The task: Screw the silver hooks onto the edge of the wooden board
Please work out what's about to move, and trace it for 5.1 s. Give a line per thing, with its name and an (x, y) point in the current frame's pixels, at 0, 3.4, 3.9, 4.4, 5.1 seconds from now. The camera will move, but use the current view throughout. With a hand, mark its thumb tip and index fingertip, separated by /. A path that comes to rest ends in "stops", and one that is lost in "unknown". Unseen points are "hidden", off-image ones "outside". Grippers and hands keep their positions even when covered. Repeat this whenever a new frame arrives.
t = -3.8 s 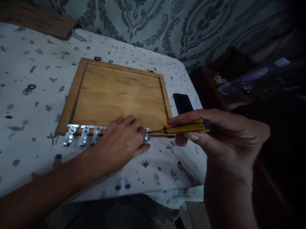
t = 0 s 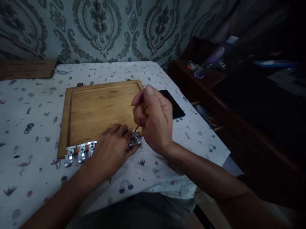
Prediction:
yellow and black screwdriver: (145, 112) (145, 120) (144, 117) (142, 117) (141, 115)
left hand: (136, 144)/(131, 138) (154, 106)/(157, 110) (150, 103)/(154, 106) (147, 101)/(152, 106) (161, 105)/(162, 111)

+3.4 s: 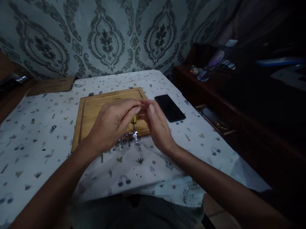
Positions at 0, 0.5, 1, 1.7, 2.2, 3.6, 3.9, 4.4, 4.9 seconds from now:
yellow and black screwdriver: (135, 119) (134, 117) (133, 118) (132, 116) hidden (135, 111) (130, 108) (131, 110) (134, 114)
left hand: (139, 108)/(145, 111) (137, 106)/(143, 108) (136, 104)/(141, 109) (146, 107)/(148, 112) (141, 102)/(148, 106) (141, 99)/(143, 94) (135, 97)/(137, 94) (133, 100)/(139, 96) (137, 106)/(142, 100)

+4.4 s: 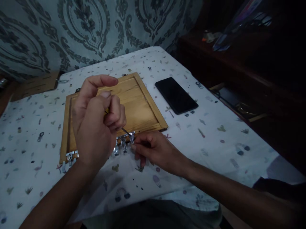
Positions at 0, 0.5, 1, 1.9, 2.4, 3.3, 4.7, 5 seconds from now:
yellow and black screwdriver: (109, 113) (114, 119) (120, 119) (121, 124) (123, 127) hidden (125, 124) (126, 125)
left hand: (113, 95)/(116, 87) (120, 104)/(122, 94) (131, 107)/(141, 94) (126, 100)/(137, 96) (125, 101)/(132, 95) (134, 88)/(141, 93) (133, 96)/(138, 96) (136, 99)/(141, 96)

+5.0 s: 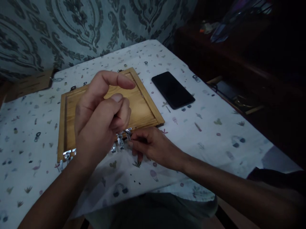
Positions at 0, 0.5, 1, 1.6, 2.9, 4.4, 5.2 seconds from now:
yellow and black screwdriver: (118, 121) (118, 123) (122, 125) (124, 125) (115, 124) (123, 122) (125, 120)
left hand: (127, 94)/(131, 91) (126, 97)/(131, 95) (128, 103)/(130, 98) (142, 104)/(150, 99) (109, 89)/(118, 96) (131, 98)/(139, 94) (145, 96)/(144, 94)

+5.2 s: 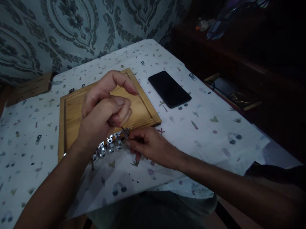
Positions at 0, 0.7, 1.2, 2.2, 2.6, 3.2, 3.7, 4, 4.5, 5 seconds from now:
yellow and black screwdriver: (117, 122) (96, 124) (104, 125) (109, 128) (101, 125) (102, 113) (105, 105) (106, 105) (100, 114) (98, 129)
left hand: (134, 98)/(134, 96) (92, 95)/(89, 96) (99, 102)/(100, 99) (116, 105)/(122, 105) (127, 106)/(130, 109) (125, 99)/(131, 102) (136, 99)/(134, 103) (139, 104)/(133, 105) (133, 105)/(136, 116) (101, 107)/(98, 110)

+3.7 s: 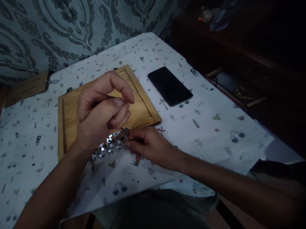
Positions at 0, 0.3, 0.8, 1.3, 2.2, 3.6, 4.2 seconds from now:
yellow and black screwdriver: (100, 108) (102, 107) (95, 118) (94, 133) (105, 130) (113, 129) (117, 125)
left hand: (134, 100)/(131, 104) (137, 105)/(131, 107) (130, 108)/(133, 119) (97, 109)/(93, 113) (105, 114)/(103, 112) (112, 110)/(114, 112) (121, 107)/(125, 106)

